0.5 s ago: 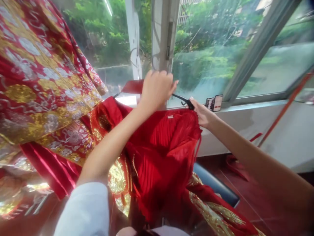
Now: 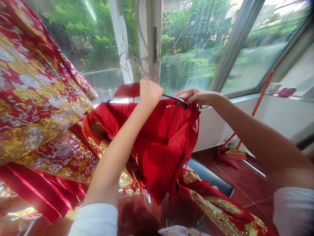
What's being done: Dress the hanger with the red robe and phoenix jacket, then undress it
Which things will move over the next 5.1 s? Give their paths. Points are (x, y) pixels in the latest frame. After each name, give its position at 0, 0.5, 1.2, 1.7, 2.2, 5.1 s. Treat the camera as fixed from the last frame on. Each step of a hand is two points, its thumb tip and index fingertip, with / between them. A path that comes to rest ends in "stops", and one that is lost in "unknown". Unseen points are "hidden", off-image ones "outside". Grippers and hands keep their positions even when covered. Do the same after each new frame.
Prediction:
red pleated robe with gold trim: (155, 144) (146, 146) (141, 147) (139, 146) (147, 141) (150, 134)
left hand: (156, 89)/(155, 95) (155, 85)/(162, 79) (98, 101)/(87, 111) (99, 99)/(94, 113) (92, 106)/(96, 112) (143, 178)/(142, 174)
right hand: (183, 101)/(175, 96) (161, 125)/(152, 120) (156, 95)/(158, 101) unknown

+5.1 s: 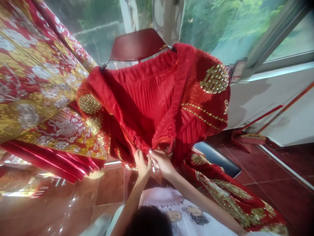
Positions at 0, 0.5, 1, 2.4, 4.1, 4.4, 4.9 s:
red pleated robe with gold trim: (157, 115) (155, 114) (156, 114) (155, 119) stops
left hand: (147, 157)/(147, 153) (146, 146)/(149, 147) unknown
right hand: (149, 150)/(151, 159) (147, 138)/(150, 147) (142, 134)/(143, 134) (148, 136)/(151, 143) (148, 150)/(147, 154) (148, 151)/(150, 158) (149, 149)/(152, 154)

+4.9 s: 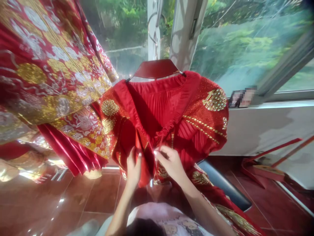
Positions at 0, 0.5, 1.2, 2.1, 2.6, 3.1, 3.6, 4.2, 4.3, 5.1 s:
red pleated robe with gold trim: (161, 128) (162, 128) (161, 135) (161, 135) (160, 140) (159, 135) (160, 134) (160, 135) (160, 136) (161, 133)
left hand: (140, 154)/(138, 150) (158, 146)/(161, 154) (122, 109)/(116, 103) (149, 109)/(146, 105) (132, 109)/(132, 109) (157, 94)/(156, 97) (155, 100)/(155, 101) (144, 103)/(143, 103) (147, 101)/(143, 102) (138, 101)/(136, 100)
right hand: (154, 151)/(155, 157) (160, 150)/(158, 153) (194, 108)/(191, 111) (167, 104)/(170, 108) (183, 111)/(184, 111) (162, 95)/(153, 94) (159, 96)/(155, 103) (172, 99)/(175, 98) (169, 97)/(173, 96) (186, 88)/(187, 90)

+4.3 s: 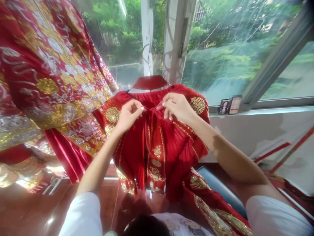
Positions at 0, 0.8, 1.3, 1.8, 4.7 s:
red jacket with gold phoenix embroidery: (215, 210) (215, 210) (215, 210) (215, 210) (162, 175)
left hand: (143, 108)/(140, 109) (136, 108)/(134, 108) (121, 95)/(124, 95) (122, 95)/(118, 102) (120, 198)/(110, 211)
right hand: (161, 105)/(164, 104) (175, 98)/(176, 99) (194, 85)/(204, 97) (183, 90)/(179, 85) (174, 138)/(167, 132)

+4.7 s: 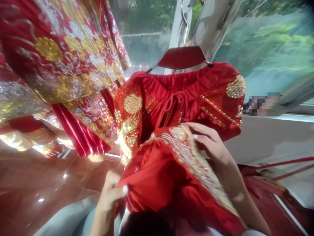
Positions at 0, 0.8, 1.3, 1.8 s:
red jacket with gold phoenix embroidery: (172, 174) (111, 174) (45, 157) (100, 117)
right hand: (192, 134)/(184, 126) (108, 152)/(90, 153) (34, 95)/(43, 108) (122, 71)/(109, 75)

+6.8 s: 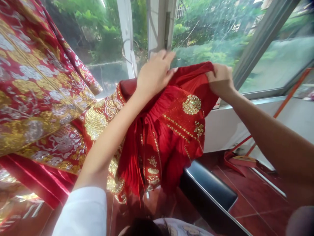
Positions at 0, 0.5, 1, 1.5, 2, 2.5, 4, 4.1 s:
red jacket with gold phoenix embroidery: (142, 98) (148, 111) (158, 132) (153, 136) (159, 134) (158, 137) (161, 140) (159, 141)
left hand: (174, 78)/(175, 70) (178, 100)/(183, 91) unknown

